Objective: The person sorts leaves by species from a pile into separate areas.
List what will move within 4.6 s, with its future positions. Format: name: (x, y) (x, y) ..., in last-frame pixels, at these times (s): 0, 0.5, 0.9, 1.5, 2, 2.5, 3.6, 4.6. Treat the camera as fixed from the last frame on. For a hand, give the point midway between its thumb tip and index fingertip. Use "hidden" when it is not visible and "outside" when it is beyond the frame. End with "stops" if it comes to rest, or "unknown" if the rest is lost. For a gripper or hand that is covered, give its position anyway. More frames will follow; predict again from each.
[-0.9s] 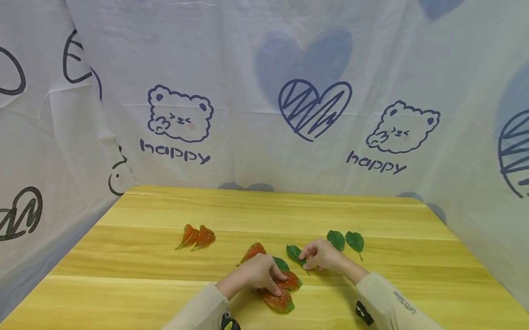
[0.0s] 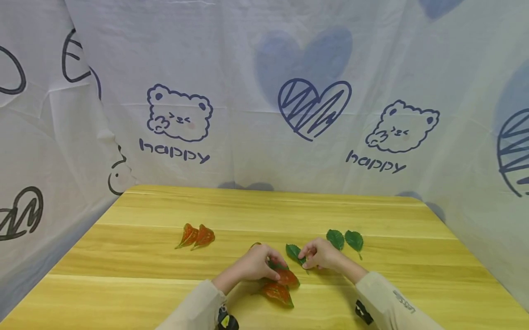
red leaf: (288, 278) (285, 282) (279, 269) (260, 247) (239, 237) (221, 238) (216, 239) hidden
left hand: (282, 268) (280, 270) (275, 258) (257, 238) (237, 231) (220, 232) (214, 229) (245, 234)

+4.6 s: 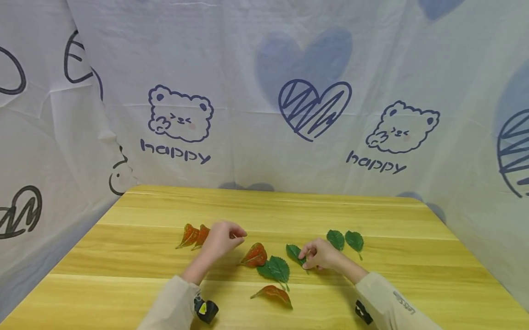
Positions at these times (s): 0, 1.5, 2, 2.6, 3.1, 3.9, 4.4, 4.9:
green leaf: (295, 254) (295, 254) (295, 254) (294, 257) (298, 256) (313, 254) (327, 247) (346, 241)
left hand: (246, 234) (254, 255) stops
right hand: (298, 258) (298, 258) (295, 256) (297, 259) (298, 257) (310, 252) (323, 246) (343, 242)

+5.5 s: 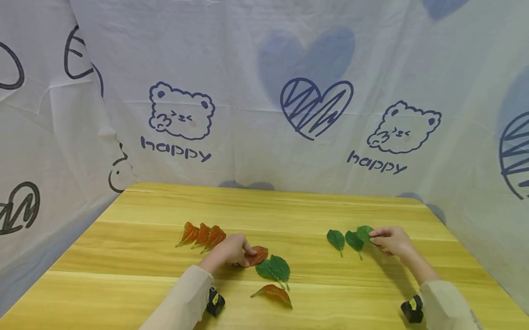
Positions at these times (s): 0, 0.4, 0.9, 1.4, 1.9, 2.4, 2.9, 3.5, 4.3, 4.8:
green leaf: (366, 235) (373, 236) (372, 242) stops
right hand: (363, 234) (368, 236) (367, 242) (367, 241) (354, 240) (337, 245) (317, 253) (296, 258) (282, 270) (281, 269)

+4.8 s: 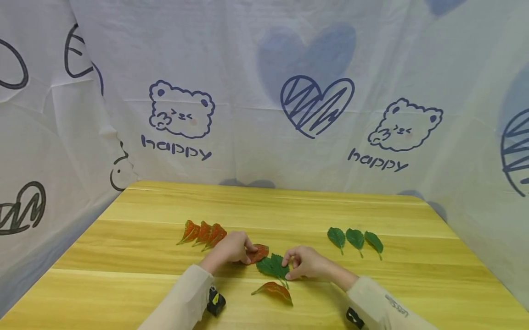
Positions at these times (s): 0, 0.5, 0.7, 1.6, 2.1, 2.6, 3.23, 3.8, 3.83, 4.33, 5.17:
red leaf with green tip: (275, 290) (275, 290) (275, 290) (276, 291) (278, 293) (282, 297) (284, 298) (267, 276) (265, 273) (240, 253) (206, 252)
left hand: (253, 253) (256, 253) (259, 258) (263, 278) (265, 281) (271, 283) (276, 288) (260, 271) (259, 269) (236, 250) (203, 249)

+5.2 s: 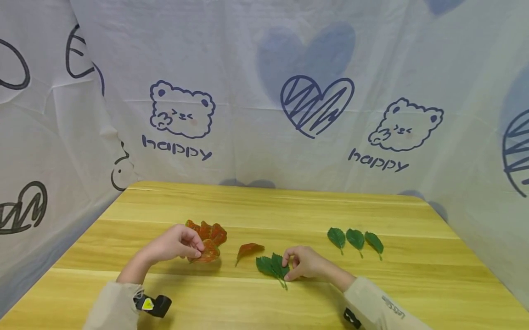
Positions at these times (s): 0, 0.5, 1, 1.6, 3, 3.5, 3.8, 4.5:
red leaf with green tip: (206, 251) (182, 251) (176, 253) stops
left hand: (203, 248) (182, 248) (174, 251) (178, 238) (237, 231) (248, 235) (250, 239) (251, 250)

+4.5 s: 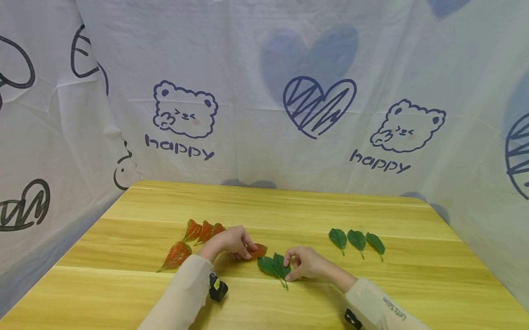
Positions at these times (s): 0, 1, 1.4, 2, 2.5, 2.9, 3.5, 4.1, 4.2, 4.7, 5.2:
broad green leaf: (281, 266) (282, 268) (280, 269) (295, 263) (320, 262) (336, 266) (346, 268) (350, 272) stops
right hand: (283, 267) (282, 268) (286, 267) (292, 259) (312, 253) (327, 255) (338, 263) (343, 268) (343, 267) (338, 255) (315, 251)

